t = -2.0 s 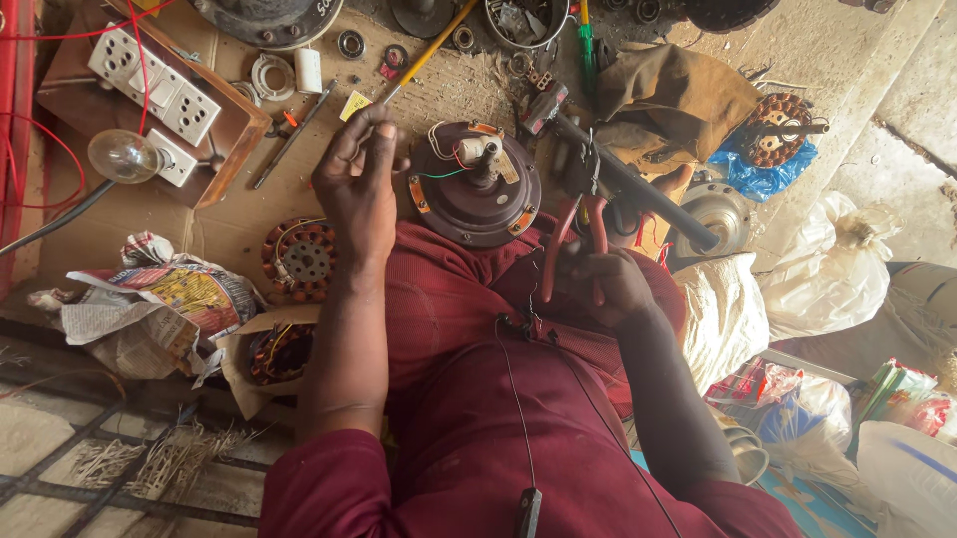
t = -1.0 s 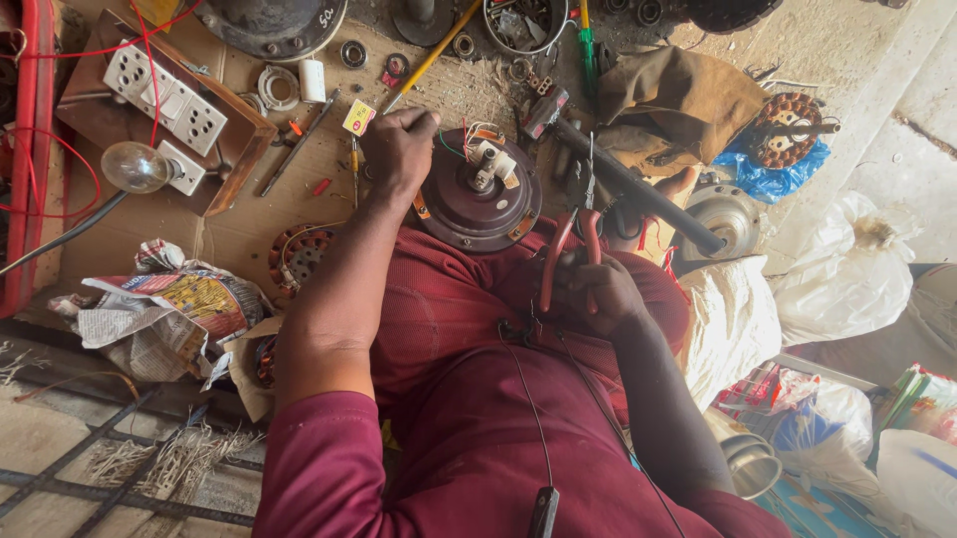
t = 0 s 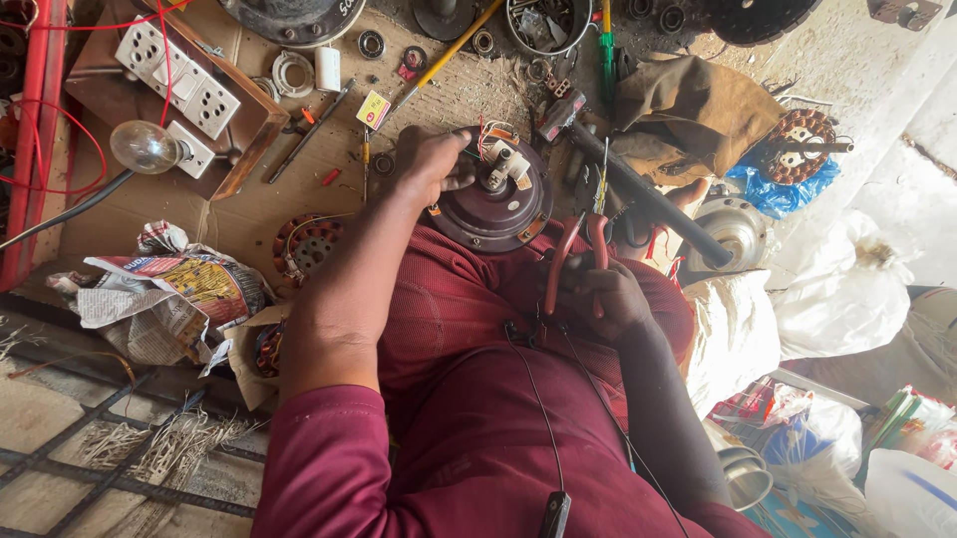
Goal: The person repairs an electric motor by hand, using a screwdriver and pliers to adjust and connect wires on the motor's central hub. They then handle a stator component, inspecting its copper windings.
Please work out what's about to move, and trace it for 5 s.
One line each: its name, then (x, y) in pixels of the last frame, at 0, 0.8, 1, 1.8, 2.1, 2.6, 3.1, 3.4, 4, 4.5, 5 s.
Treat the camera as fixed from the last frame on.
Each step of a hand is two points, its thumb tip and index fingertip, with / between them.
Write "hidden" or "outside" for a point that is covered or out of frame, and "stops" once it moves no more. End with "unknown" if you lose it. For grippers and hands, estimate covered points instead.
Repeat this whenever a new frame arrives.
red-handled pliers: (583, 229) (580, 230) (579, 230) (577, 229) (565, 213) (550, 205) (547, 213) (539, 222) (536, 226) (546, 219) (560, 223)
left hand: (467, 137)/(469, 143) (465, 136)/(465, 131) (466, 137)/(460, 123) (482, 139)/(488, 134) (515, 170)/(518, 163) (526, 174)/(526, 168) (522, 182)/(524, 186) (515, 173)/(513, 193) (514, 170)/(512, 189) (525, 187)/(517, 199) (513, 173)/(514, 197)
right hand: (582, 286)/(572, 266) (578, 282)/(569, 264) (577, 283)/(569, 262) (575, 285)/(563, 267) (573, 283)/(557, 263) (553, 276)/(556, 244) (552, 267)/(556, 257) (549, 295)/(538, 277) (546, 302)/(527, 281) (551, 274)/(551, 261) (572, 289)/(551, 253)

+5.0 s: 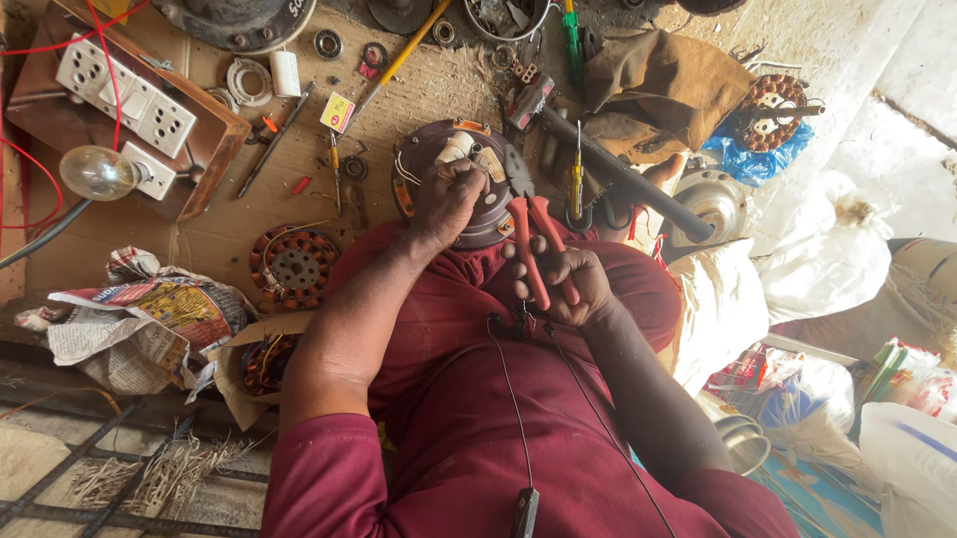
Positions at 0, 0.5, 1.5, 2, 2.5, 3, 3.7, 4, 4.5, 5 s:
red-handled pliers: (529, 215) (564, 209) (552, 220) (552, 215) (527, 204) (517, 197) (519, 210) (545, 207) (529, 211) (524, 218)
maroon fan motor with capacitor and wires: (458, 184) (466, 180) (458, 183) (456, 184) (455, 183) (454, 182) (464, 188) (509, 184) (500, 189) (465, 172)
left hand: (479, 169)/(483, 193) (420, 157)/(409, 128) (426, 173)/(398, 162) (446, 174)/(441, 164) (476, 170)/(476, 155) (485, 165)/(484, 153) (488, 174)/(488, 158) (511, 171)/(506, 180) (485, 173)/(488, 189) (474, 170)/(482, 179)
right hand: (548, 279)/(523, 246) (569, 270)/(552, 243) (556, 281)/(545, 254) (553, 277)/(536, 252) (540, 283)/(527, 264) (530, 275)/(519, 256) (531, 270)/(532, 217) (555, 270)/(550, 201) (527, 280)/(520, 268) (532, 274)/(515, 252)

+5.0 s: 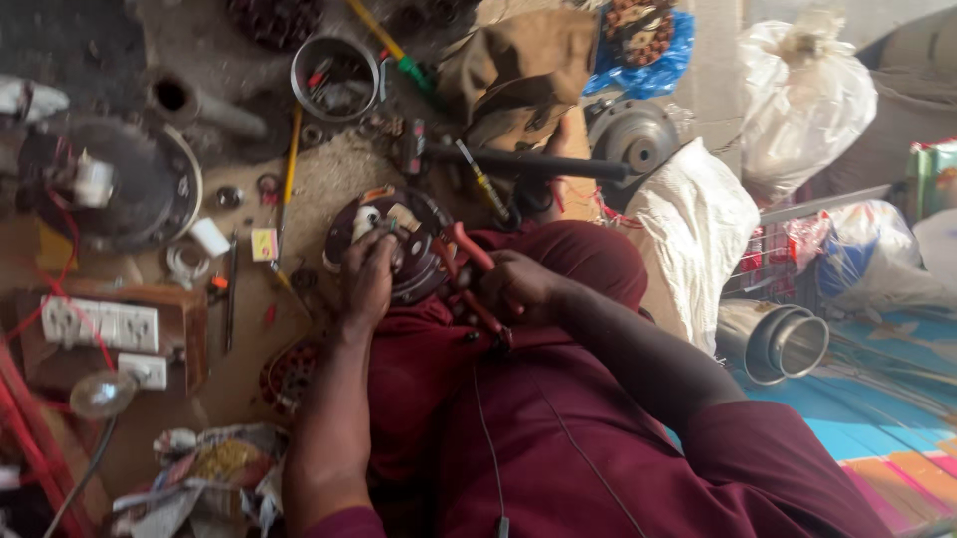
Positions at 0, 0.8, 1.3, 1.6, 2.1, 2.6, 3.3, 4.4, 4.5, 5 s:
red-handled pliers: (455, 257) (426, 252) (430, 256) (420, 272) (428, 258) (436, 258) (421, 267) (415, 276) (416, 276) (422, 244)
maroon fan motor with capacitor and wires: (389, 247) (366, 256) (370, 256) (372, 254) (375, 259) (377, 257) (364, 262) stops
left hand: (395, 241)/(407, 243) (403, 240)/(409, 249) (400, 240)/(409, 244) (390, 236)/(403, 251) (401, 240)/(407, 252) (402, 235)/(410, 247) (393, 235)/(400, 243) (379, 236)/(389, 248) (378, 237)/(386, 245) (384, 234)/(398, 240)
right hand: (491, 299)/(465, 289) (476, 286)/(470, 279) (480, 293)/(475, 284) (486, 308)/(463, 300) (484, 305)/(482, 293) (478, 293)/(476, 287) (479, 306)/(470, 301) (490, 308)/(463, 297) (491, 307)/(462, 296) (486, 298)/(471, 290)

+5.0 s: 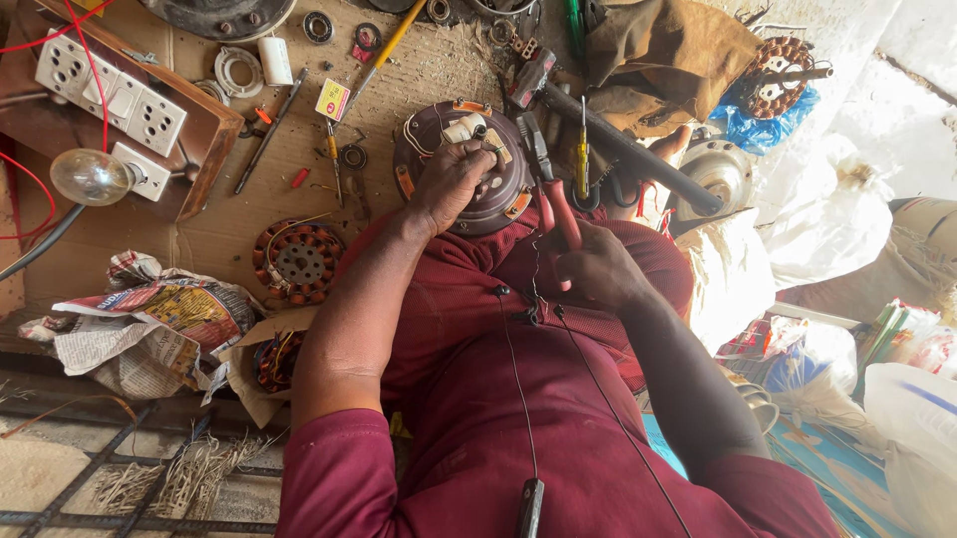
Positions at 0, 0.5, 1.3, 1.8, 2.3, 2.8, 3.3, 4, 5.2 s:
maroon fan motor with capacitor and wires: (464, 167) (455, 167) (463, 173) (430, 176) (438, 185) (447, 185) (452, 167) stops
left hand: (491, 158)/(500, 171) (481, 247)/(491, 252) (431, 136)/(413, 125) (392, 151)/(387, 146) (394, 185)/(394, 183) (431, 217)/(434, 204) (452, 217)/(453, 204) (453, 219)/(457, 208) (457, 213)/(460, 197)
right hand: (560, 271)/(547, 257) (562, 226)/(576, 209) (450, 179)/(454, 160) (471, 188)/(471, 180) (493, 204)/(495, 200) (470, 222)/(468, 219) (467, 215)/(463, 212) stops

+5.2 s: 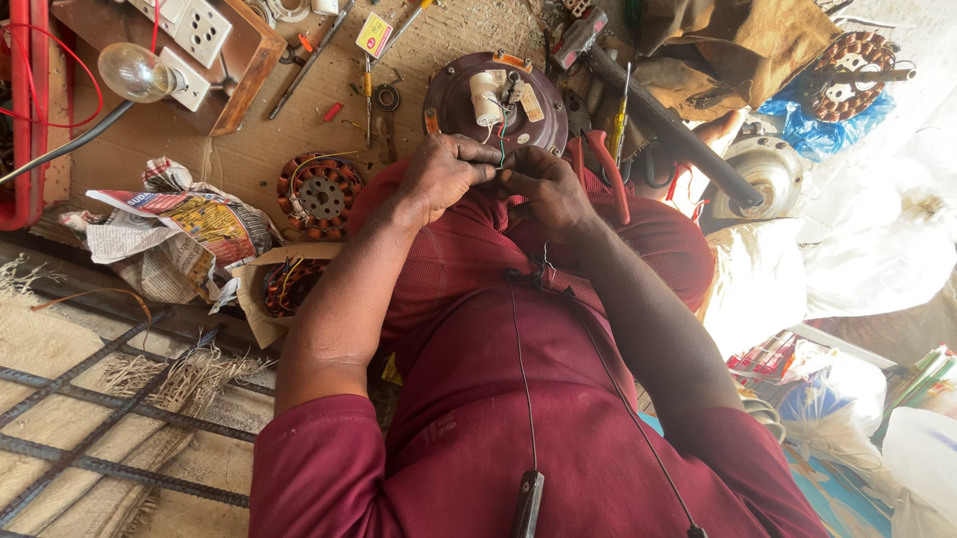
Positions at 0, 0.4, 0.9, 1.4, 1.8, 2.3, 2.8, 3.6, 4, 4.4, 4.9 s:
right hand: (504, 175)/(502, 167) (511, 167)/(503, 172) (508, 177)/(503, 159) (505, 179)/(507, 173) (510, 178)/(518, 177) (530, 171)/(522, 166) (510, 175)/(512, 167) (505, 180)/(506, 164) (509, 159)/(497, 167) (513, 180)/(515, 165) (509, 179)/(509, 164)

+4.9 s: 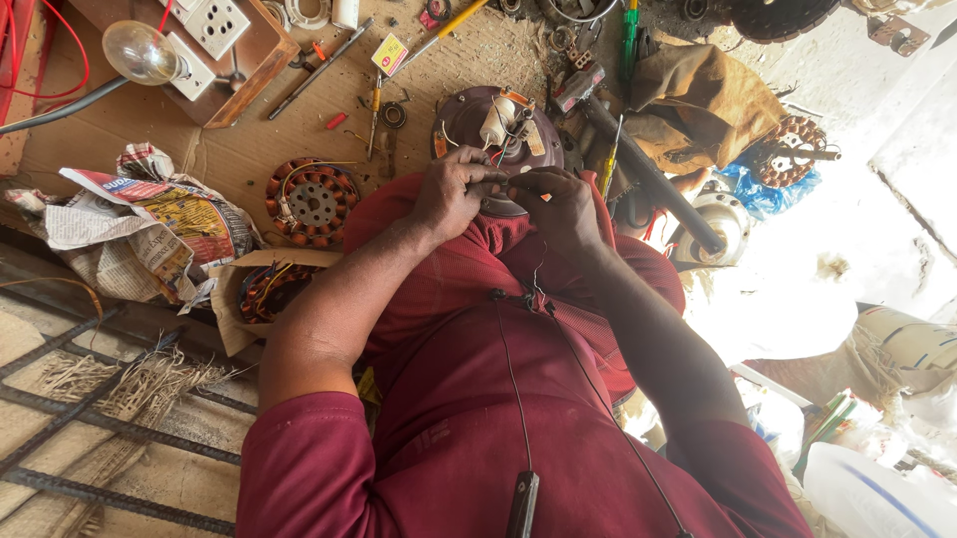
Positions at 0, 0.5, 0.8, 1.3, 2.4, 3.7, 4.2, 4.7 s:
yellow-handled tester screwdriver: (613, 155) (613, 155) (613, 155) (613, 155) (648, 137) (556, 172) (559, 170) (564, 171)
left hand: (490, 188)/(504, 176) (487, 186)/(503, 164) (488, 191)/(513, 166) (511, 178)/(511, 160) (515, 148)/(511, 146) (518, 144)/(517, 136) (517, 146)/(517, 140) (520, 149)/(518, 145)
right hand: (513, 194)/(514, 179) (524, 174)/(511, 181) (531, 169)/(522, 175) (552, 165)/(541, 174) (640, 175)/(641, 167) (580, 177)/(559, 183) (575, 169)/(564, 179) (564, 177)/(568, 175)

